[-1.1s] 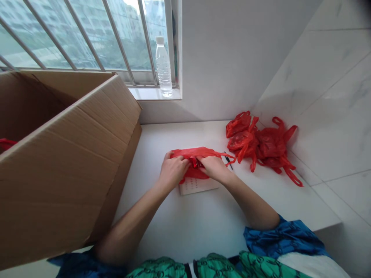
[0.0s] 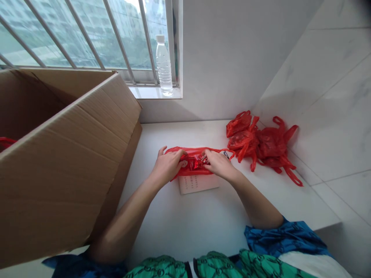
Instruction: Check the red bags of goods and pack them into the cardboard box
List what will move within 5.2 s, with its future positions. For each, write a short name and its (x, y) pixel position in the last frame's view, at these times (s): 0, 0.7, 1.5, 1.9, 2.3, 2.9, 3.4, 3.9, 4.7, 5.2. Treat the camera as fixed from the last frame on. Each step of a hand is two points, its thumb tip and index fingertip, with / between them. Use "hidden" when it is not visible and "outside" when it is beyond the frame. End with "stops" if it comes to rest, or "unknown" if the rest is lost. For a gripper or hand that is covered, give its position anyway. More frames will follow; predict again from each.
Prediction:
left hand: (183, 161)/(184, 159) (183, 165)/(183, 166) (190, 161)/(190, 157) (191, 154)/(187, 158) (190, 152)/(187, 160) (194, 156)/(191, 160) (191, 151)/(184, 157) (193, 156)/(187, 163) (191, 159)/(189, 166) (191, 160)/(189, 165)
right hand: (205, 164)/(204, 158) (205, 163)/(200, 157) (195, 152)/(193, 153) (198, 150)/(194, 149) (201, 147)/(196, 148) (198, 152)/(196, 155) (201, 150)/(199, 159) (204, 148)/(205, 157) (205, 147)/(208, 157) (205, 148)/(208, 158)

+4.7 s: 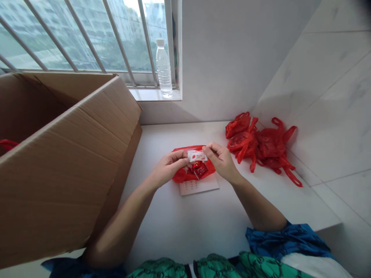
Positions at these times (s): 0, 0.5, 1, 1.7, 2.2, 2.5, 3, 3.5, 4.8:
left hand: (191, 160)/(189, 166) (190, 160)/(188, 166) (191, 160)/(188, 166) (190, 160)/(189, 165) (187, 157)/(187, 162) (187, 158)/(186, 161) (192, 168)/(191, 169) (194, 160)/(190, 162) (190, 157)/(187, 163)
right hand: (204, 148)/(207, 158) (204, 148)/(208, 159) (204, 149)/(207, 159) (204, 149)/(208, 159) (203, 151)/(206, 158) (208, 153)/(209, 157) (207, 170)/(204, 167) (199, 152)/(195, 153) (199, 151)/(200, 155)

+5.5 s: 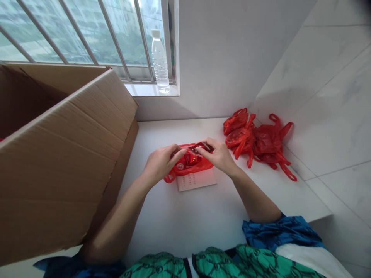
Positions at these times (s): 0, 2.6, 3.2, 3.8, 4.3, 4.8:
red plastic bag of candies: (190, 161) (190, 161) (192, 160) (203, 158) (205, 162) (195, 162)
red and gold candy packet: hidden (194, 150) (199, 158) hidden hidden hidden
right hand: (198, 149)/(197, 149) (193, 149)/(195, 158) (222, 151)/(227, 155) (214, 121)/(215, 106) (206, 122)/(193, 131) (193, 142)/(191, 141)

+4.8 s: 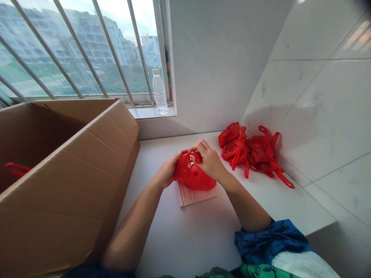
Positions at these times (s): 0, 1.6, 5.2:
red plastic bag of candies: (194, 173) (193, 179) (51, 138)
left hand: (184, 151)/(191, 153) (194, 174)/(195, 165) (169, 223)/(176, 224)
right hand: (192, 156)/(190, 155) (190, 182)/(192, 165) (239, 127)/(236, 123)

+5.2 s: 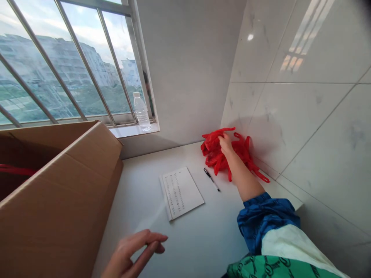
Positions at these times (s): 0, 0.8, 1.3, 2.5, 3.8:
red plastic bag of goods: (213, 142) (180, 185) (179, 189) (184, 202) (161, 202)
left hand: (157, 239)/(165, 239) (168, 189)/(168, 184) (160, 186)/(164, 181) (192, 204)/(189, 185) (146, 194)/(148, 188)
right hand: (217, 137)/(214, 134) (190, 186)/(195, 184) (195, 181)/(198, 183) (182, 191)/(184, 178) (197, 173)/(194, 180)

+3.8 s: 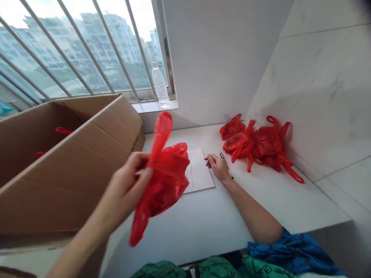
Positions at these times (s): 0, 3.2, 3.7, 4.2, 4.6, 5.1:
red plastic bag of goods: (163, 178) (87, 118) stops
small red plastic bag of goods: (232, 128) (232, 128) (230, 123) (214, 125) (189, 157) (190, 157)
right hand: (209, 155)/(205, 161) (199, 159)/(200, 163) (213, 130)/(217, 125) (215, 115)/(215, 119) (198, 149)/(200, 149) (202, 153)/(203, 154)

